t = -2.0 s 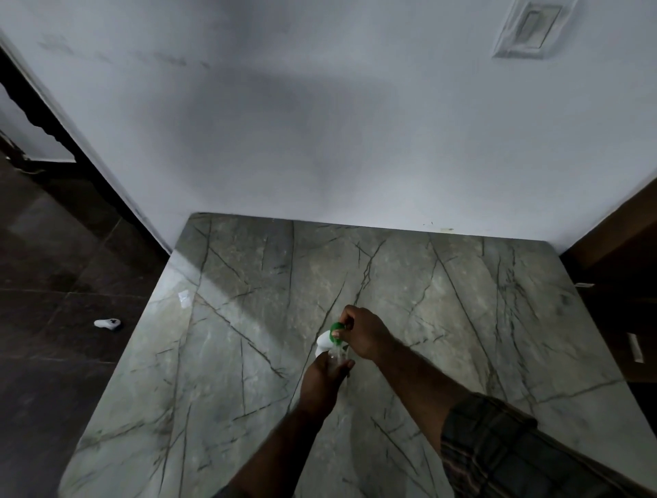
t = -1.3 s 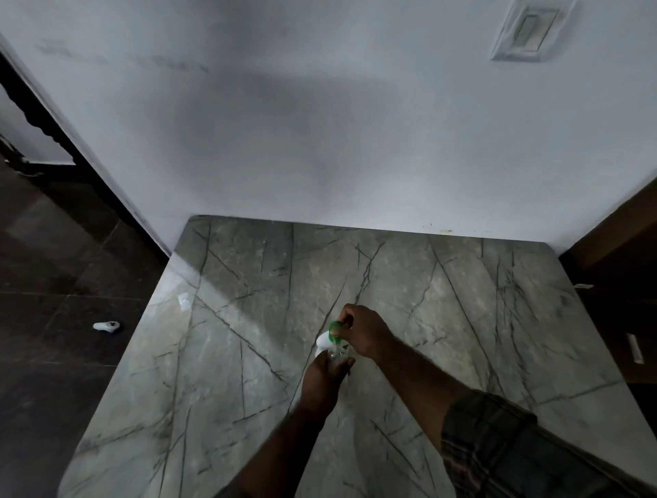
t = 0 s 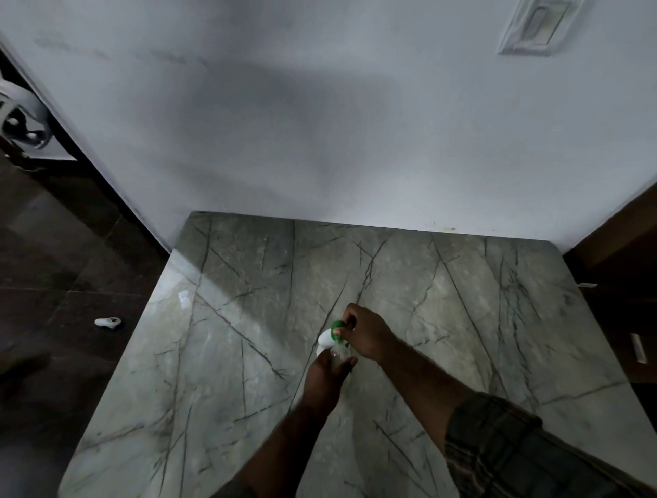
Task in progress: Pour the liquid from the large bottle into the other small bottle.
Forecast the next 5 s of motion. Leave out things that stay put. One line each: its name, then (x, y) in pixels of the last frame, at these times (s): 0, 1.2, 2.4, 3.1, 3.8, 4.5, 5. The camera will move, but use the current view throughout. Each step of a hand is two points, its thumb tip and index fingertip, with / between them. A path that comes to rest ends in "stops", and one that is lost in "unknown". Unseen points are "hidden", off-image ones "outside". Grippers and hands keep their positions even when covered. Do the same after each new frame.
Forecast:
small clear plastic bottle: (339, 357) (338, 353) (337, 348) stops
left hand: (354, 356)/(347, 361) (354, 353)/(347, 356) (354, 348)/(346, 351) (353, 346)/(345, 349) stops

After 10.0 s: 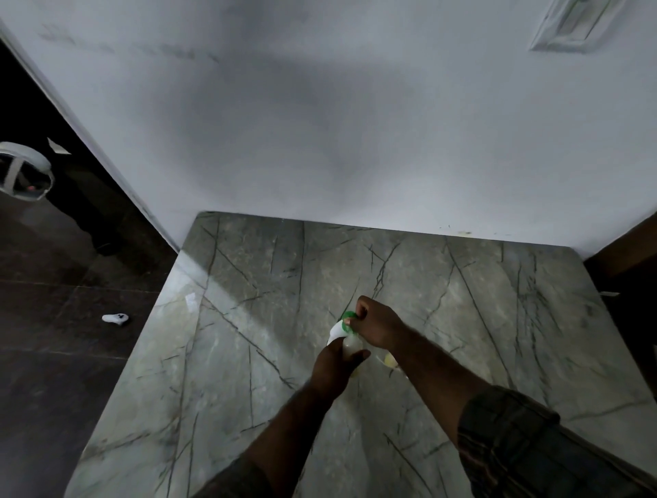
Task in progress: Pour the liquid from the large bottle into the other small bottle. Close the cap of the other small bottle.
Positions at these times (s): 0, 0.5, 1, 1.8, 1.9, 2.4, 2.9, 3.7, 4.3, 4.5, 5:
small clear plastic bottle: (351, 347) (352, 342) (348, 346) (354, 359) (354, 360) (357, 360) (355, 373) (358, 383) (364, 387) stops
white spray cap with dip tube: hidden (413, 376) (413, 376) (413, 375) (412, 375) (425, 401) (444, 360) (411, 341) (376, 364) (372, 370) (373, 374)
left hand: (368, 350)/(358, 344) (368, 344)/(360, 340) (365, 346)/(353, 340) (372, 364)/(360, 357) (373, 365)/(362, 357) (378, 367)/(367, 361) (377, 381)/(365, 365) (382, 394)/(365, 370) (388, 396)/(375, 376) (386, 397)/(372, 373) (386, 399)/(373, 379)
right hand: (347, 319)/(360, 319) (345, 316)/(354, 306) (365, 302)/(370, 305) (410, 375)/(409, 369) (410, 373)/(410, 371) (420, 399)/(424, 397) (439, 365)/(431, 349) (401, 344)/(402, 347) (369, 376)/(370, 365) (370, 380)/(364, 370) (376, 387)/(358, 364)

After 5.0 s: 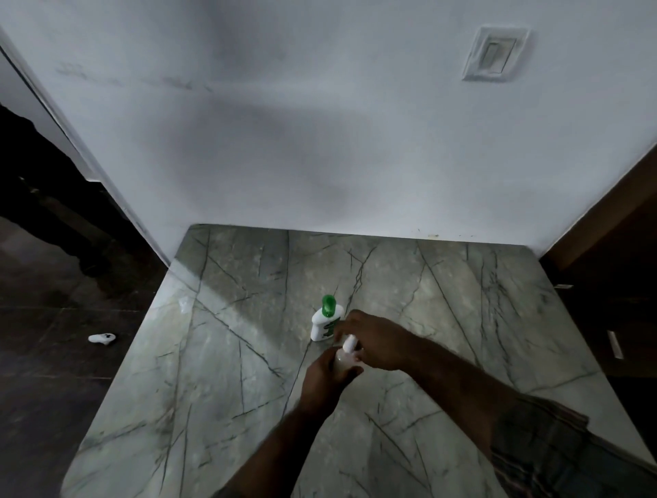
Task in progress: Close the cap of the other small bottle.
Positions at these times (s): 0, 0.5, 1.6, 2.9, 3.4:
small clear plastic bottle: (344, 361) (346, 360) (346, 359) (354, 354) (393, 359)
white spray cap with dip tube: (349, 344) (350, 342) (352, 341) (363, 342) (396, 351)
left hand: (361, 367)/(351, 353) (363, 365)/(351, 351) (365, 364)/(353, 348) (370, 364)/(352, 340) (390, 381)/(376, 344)
right hand: (351, 354)/(336, 336) (349, 344)/(343, 340) (347, 347)/(350, 335) (347, 355)/(360, 333) (383, 357)/(398, 348)

